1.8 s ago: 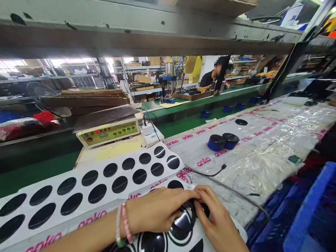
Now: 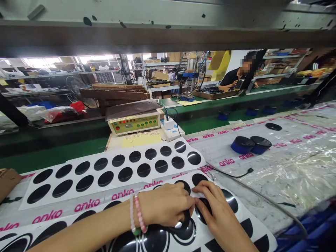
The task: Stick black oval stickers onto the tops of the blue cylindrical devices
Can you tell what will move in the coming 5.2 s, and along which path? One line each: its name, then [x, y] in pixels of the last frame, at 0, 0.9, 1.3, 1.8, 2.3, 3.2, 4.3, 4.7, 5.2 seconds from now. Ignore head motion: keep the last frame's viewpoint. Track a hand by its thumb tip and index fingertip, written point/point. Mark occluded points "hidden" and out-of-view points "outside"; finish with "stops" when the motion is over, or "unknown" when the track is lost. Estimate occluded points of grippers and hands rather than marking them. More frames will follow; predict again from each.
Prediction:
bunch of black sticker offcut rings: [181, 224] [161, 196] [130, 197] [157, 236] [136, 239] [146, 210] outside [123, 220] [72, 231]
left hand: [183, 217]/[190, 217] [164, 194]/[172, 189] [132, 193]/[137, 187] [155, 226]/[168, 226] [135, 230]/[137, 233] [147, 201]/[157, 201] [125, 235]/[139, 237] [116, 212]/[140, 196] [88, 216]/[73, 221]
right hand: [198, 197]/[192, 193] [179, 197]/[174, 193] [178, 198]/[173, 192] [180, 199]/[174, 191] [184, 200]/[179, 193] [166, 209]/[158, 201] [160, 211]/[151, 205] [148, 212]/[140, 206] [150, 214]/[141, 207]

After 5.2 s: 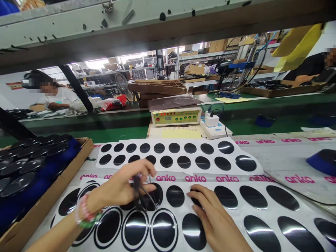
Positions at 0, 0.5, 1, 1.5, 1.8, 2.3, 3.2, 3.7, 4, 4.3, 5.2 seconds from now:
bunch of black sticker offcut rings: [143, 193] [162, 226] [151, 230] [164, 228] [122, 214] [159, 196] [133, 235] [140, 229] [94, 228] [125, 215] [85, 192]
left hand: [151, 186]/[144, 185] [152, 214]/[168, 212] [147, 217]/[155, 219] [158, 215]/[172, 215] [132, 204]/[131, 206] [159, 197]/[167, 186] [130, 220]/[154, 209] [128, 217]/[148, 212] [104, 212]/[101, 214] [130, 202]/[145, 195] [101, 187]/[95, 185]
right hand: [196, 204]/[186, 194] [183, 211]/[171, 202] [183, 210]/[172, 202] [186, 212]/[176, 203] [184, 210]/[171, 201] [179, 207]/[167, 203] [174, 212]/[165, 204] [173, 218]/[167, 207] [174, 216]/[167, 205] [158, 217]/[149, 207] [157, 217]/[149, 205]

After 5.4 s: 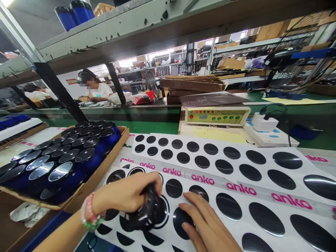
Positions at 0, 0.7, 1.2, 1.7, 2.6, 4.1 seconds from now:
bunch of black sticker offcut rings: [148, 209] [127, 190] [157, 189] [107, 179] [131, 190] [115, 183]
left hand: [146, 194]/[158, 191] [131, 182]/[125, 181] [155, 189]/[165, 183] [126, 166]/[118, 171] [122, 179]/[137, 177] [122, 168]/[130, 162]
right hand: [190, 220]/[182, 207] [185, 219]/[179, 208] [178, 210]/[170, 203] [177, 209]/[169, 203] [163, 208]/[154, 202] [192, 210]/[184, 193]

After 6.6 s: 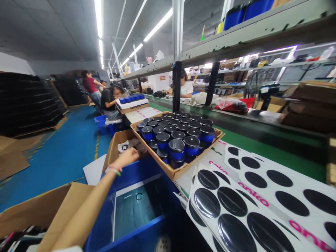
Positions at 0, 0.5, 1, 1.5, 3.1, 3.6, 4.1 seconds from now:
left hand: [145, 160]/[145, 157] outside unknown

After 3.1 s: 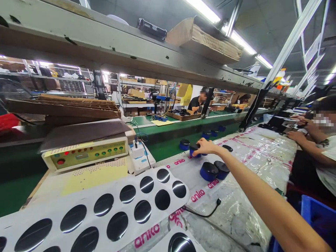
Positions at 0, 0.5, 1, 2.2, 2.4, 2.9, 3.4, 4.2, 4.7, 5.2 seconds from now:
blue cylindrical device with black top: [195, 150] [202, 160] stops
blue cylindrical device with black top: [184, 145] [182, 143] [195, 171] [193, 169] stops
right hand: [194, 150]/[194, 146] [178, 144]/[178, 140] [199, 176]/[193, 162] outside outside outside outside outside outside/[182, 251] outside/[181, 251]

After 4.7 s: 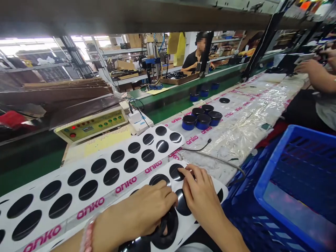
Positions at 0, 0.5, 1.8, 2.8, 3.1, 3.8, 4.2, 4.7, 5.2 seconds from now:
bunch of black sticker offcut rings: [165, 228] [127, 222] [140, 230] outside outside [112, 245] [103, 239] outside outside
left hand: [156, 212]/[170, 212] [132, 216]/[134, 213] [132, 215]/[151, 210] [80, 238]/outside [113, 249]/[144, 231] unknown
right hand: [187, 181]/[178, 170] [185, 180]/[178, 169] [176, 190]/[166, 181] [164, 194]/[157, 182] [149, 206]/[141, 194] [138, 211]/[131, 199] [132, 217]/[127, 202] [128, 217]/[126, 201] [128, 218]/[127, 202]

